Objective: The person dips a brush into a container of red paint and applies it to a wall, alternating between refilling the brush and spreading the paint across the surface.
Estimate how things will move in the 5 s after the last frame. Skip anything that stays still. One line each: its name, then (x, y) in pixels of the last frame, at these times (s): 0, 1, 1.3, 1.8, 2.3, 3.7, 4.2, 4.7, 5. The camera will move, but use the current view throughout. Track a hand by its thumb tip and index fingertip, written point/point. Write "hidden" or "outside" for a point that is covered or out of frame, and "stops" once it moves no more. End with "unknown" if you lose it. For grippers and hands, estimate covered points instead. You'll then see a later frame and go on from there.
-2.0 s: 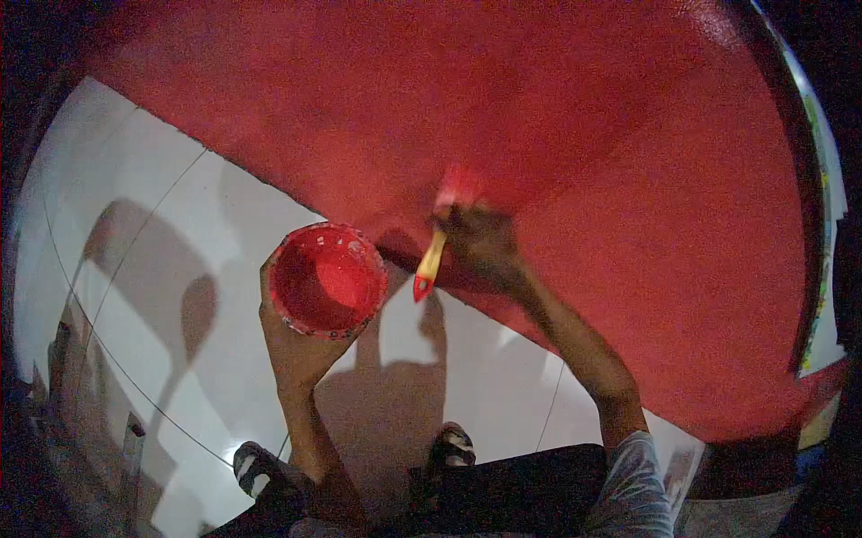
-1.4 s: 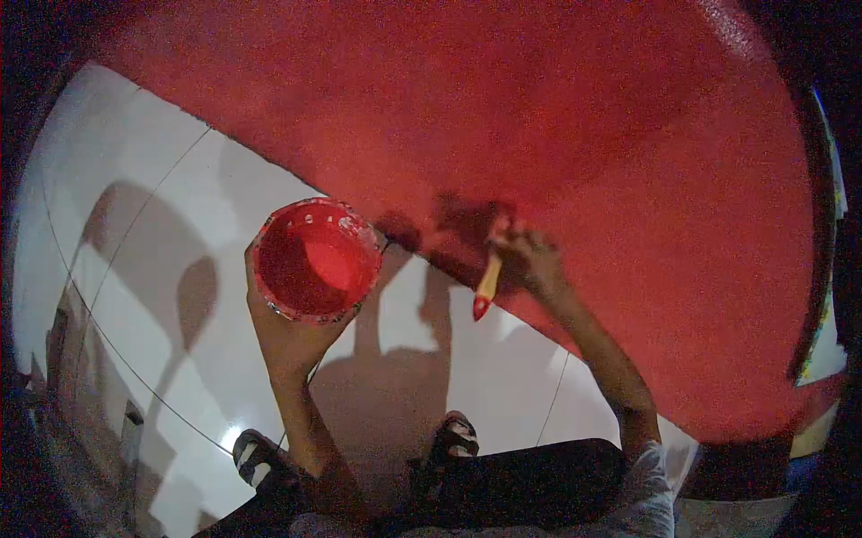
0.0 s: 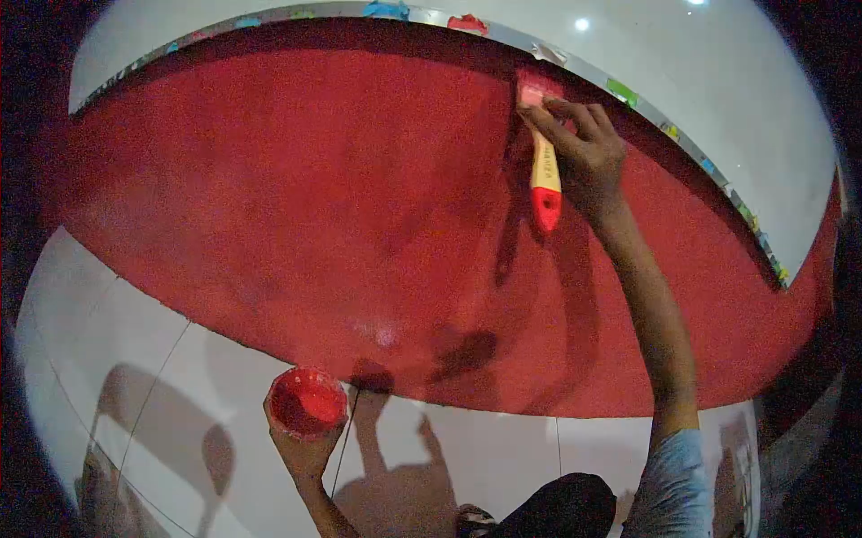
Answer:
yellow-handled paintbrush with red tip: (543, 145) (457, 321) (460, 130) (560, 184) (523, 305) (585, 161) (587, 199) (451, 408) (464, 332)
round container of red paint: (307, 403) (308, 402) (305, 402) (315, 399) (335, 402) (340, 395) (329, 398) (309, 413) (322, 406)
left hand: (347, 414)/(284, 381) (347, 422)/(282, 380) (340, 421)/(279, 382) (350, 416)/(290, 378) (373, 419)/(307, 375) (378, 414)/(313, 372) (364, 418)/(303, 377) (346, 433)/(278, 395) (354, 423)/(288, 388)
right hand: (547, 132)/(525, 106) (468, 299)/(445, 292) (471, 119)/(442, 94) (548, 166)/(540, 144) (512, 294)/(501, 274) (579, 149)/(566, 124) (564, 178)/(558, 153) (442, 391)/(439, 386) (460, 328)/(459, 317)

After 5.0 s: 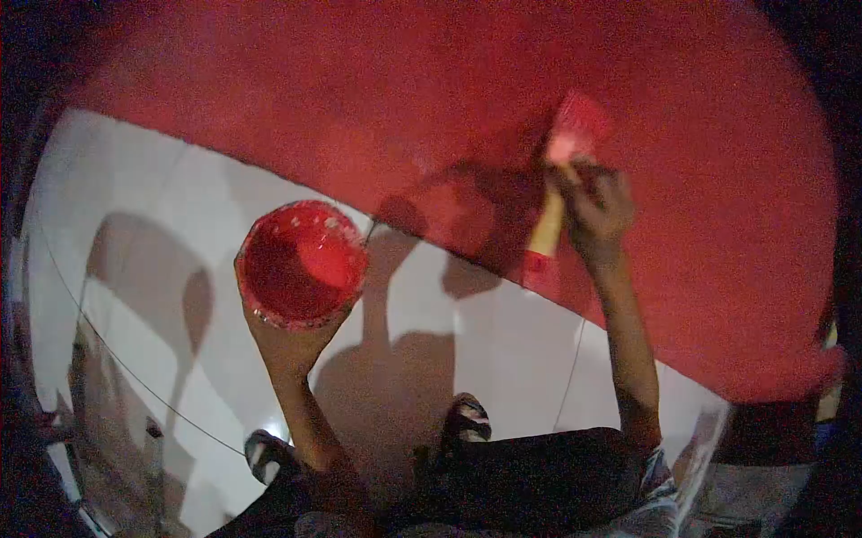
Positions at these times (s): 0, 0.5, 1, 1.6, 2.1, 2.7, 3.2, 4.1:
yellow-handled paintbrush with red tip: (556, 195) (542, 219) (502, 279) (627, 211) (620, 274) (575, 268) (558, 267) (508, 187)
round container of red paint: (304, 265) (309, 270) (309, 269) (443, 269) (487, 301) (489, 302) (483, 302) (394, 270)
left hand: (350, 297)/(255, 232) (343, 303)/(254, 237) (353, 300)/(271, 231) (479, 318)/(411, 219) (503, 330)/(440, 251) (523, 330)/(453, 255) (510, 315)/(446, 251) (449, 311)/(344, 212)
right hand: (551, 186)/(556, 169) (527, 211)/(531, 207) (505, 260)/(504, 252) (621, 224)/(613, 181) (561, 314)/(574, 264) (537, 315)/(524, 262) (519, 306)/(509, 267) (515, 190)/(485, 182)

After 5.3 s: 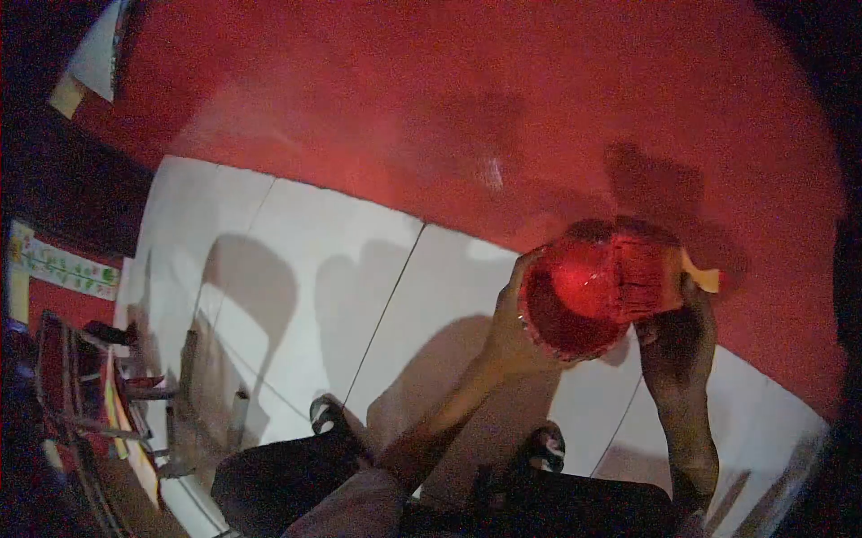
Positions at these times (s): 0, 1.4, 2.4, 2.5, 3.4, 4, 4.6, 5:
yellow-handled paintbrush with red tip: (668, 270) (544, 254) hidden hidden hidden hidden hidden hidden
round container of red paint: (575, 299) (444, 267) (377, 269) (377, 269) (382, 275) stops
left hand: (596, 357)/(551, 251) (469, 321)/(422, 234) (412, 297)/(360, 245) (412, 299)/(361, 245) (415, 305)/(364, 249) (415, 310)/(361, 245) (416, 315)/(355, 248) (416, 317)/(364, 246)
right hand: (690, 284)/(672, 269) (550, 254)/(545, 230) unknown

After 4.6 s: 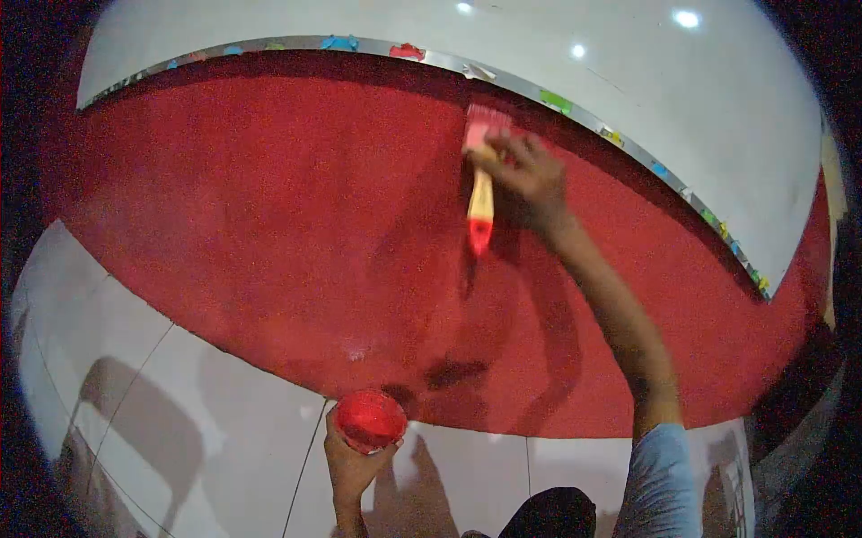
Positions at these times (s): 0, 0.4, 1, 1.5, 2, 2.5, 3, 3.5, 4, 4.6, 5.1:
yellow-handled paintbrush with red tip: (482, 179) (453, 167) (427, 269) (500, 244) (546, 270) (558, 274) (504, 355) (487, 381) (504, 340) (478, 370) (480, 303)
round container of red paint: (370, 421) (373, 421) (371, 426) (391, 428) (389, 429) (292, 424) (304, 427) (315, 426) (317, 428) (328, 431) (330, 430)
left hand: (404, 441)/(346, 402) (405, 441)/(352, 401) (403, 445)/(348, 405) (423, 449)/(367, 405) (420, 451)/(364, 407) (329, 437)/(265, 408) (337, 439)/(276, 406) (354, 442)/(287, 407) (357, 440)/(290, 409) (368, 443)/(301, 412) (368, 446)/(300, 409)
right hand: (491, 170)/(474, 154) (464, 156)/(440, 141) (438, 253)/(412, 246) (506, 226)/(490, 213) (543, 256)/(530, 247) (551, 264)/(546, 252) (512, 331)/(508, 318) (483, 387)/(479, 371) (501, 340)/(498, 318) (480, 371)/(474, 358) (480, 291)/(472, 280)

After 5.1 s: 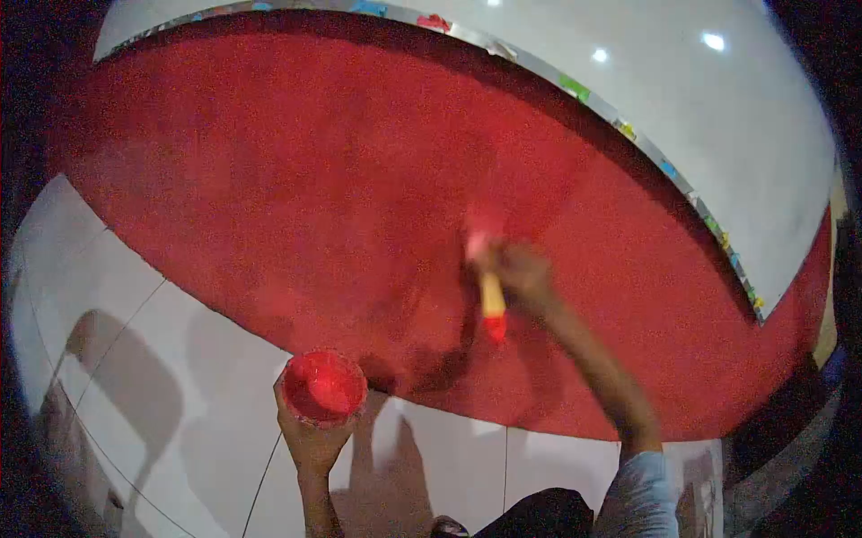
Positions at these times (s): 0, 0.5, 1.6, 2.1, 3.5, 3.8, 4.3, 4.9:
yellow-handled paintbrush with red tip: (488, 276) (479, 250) (438, 251) (447, 191) (416, 364) (542, 202) (580, 193) (612, 206)
round container of red paint: (325, 389) (315, 388) (296, 390) (290, 391) (310, 431) (290, 440) (314, 423) (347, 415)
left hand: (362, 409)/(295, 363) (355, 408)/(285, 363) (334, 412)/(265, 366) (332, 407)/(263, 368) (356, 450)/(277, 401) (343, 455)/(263, 410) (360, 442)/(293, 397) (397, 439)/(321, 389)
right hand: (488, 264)/(481, 252) (481, 245)/(467, 226) (444, 247)/(431, 232) (449, 188)/(438, 169) (419, 359)/(402, 347) (533, 185)/(533, 154) (579, 180)/(578, 151) (612, 195)/(608, 172)

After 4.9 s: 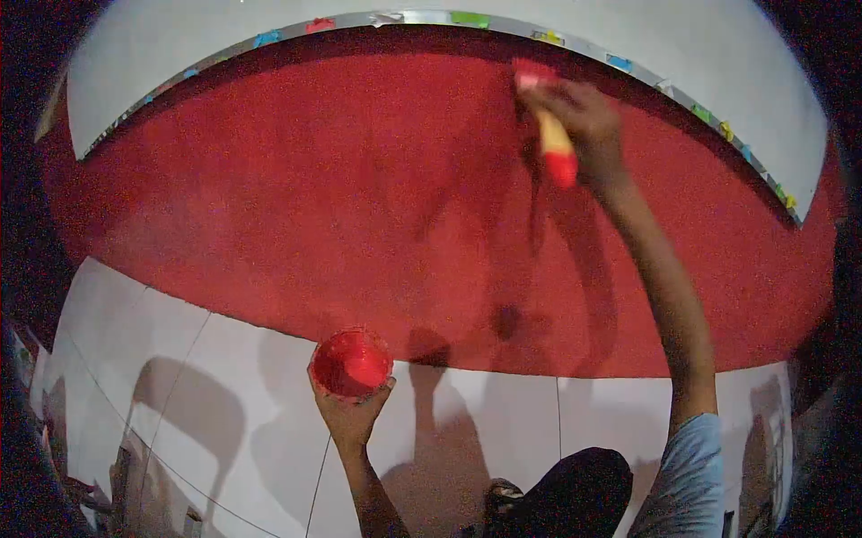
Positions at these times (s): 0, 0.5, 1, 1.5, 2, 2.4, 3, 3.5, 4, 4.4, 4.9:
yellow-handled paintbrush with red tip: (547, 121) (595, 78) (554, 128) (558, 152) (542, 144) (573, 145) (608, 92) (602, 110) (589, 132) (573, 218) (600, 170)
round container of red paint: (352, 364) (364, 363) (375, 366) (374, 363) (375, 363) (387, 366) stops
left hand: (395, 381)/(332, 346) (404, 382)/(340, 343) (410, 386)/(354, 347) (409, 382)/(354, 345) (413, 383)/(353, 346) (423, 386)/(363, 346) (418, 384)/(364, 344) (424, 380)/(368, 349) (426, 379)/(370, 347) (425, 383)/(370, 349) (428, 380)/(364, 344)
right hand: (544, 111)/(528, 90) (564, 75)/(555, 52) (551, 116)/(534, 93) (540, 130)/(522, 111) (544, 133)/(523, 116) (557, 125)/(542, 101) (577, 118)/(571, 110) (568, 122)/(560, 102) (559, 138)/(560, 132) (549, 214)/(538, 203) (586, 138)/(565, 123)

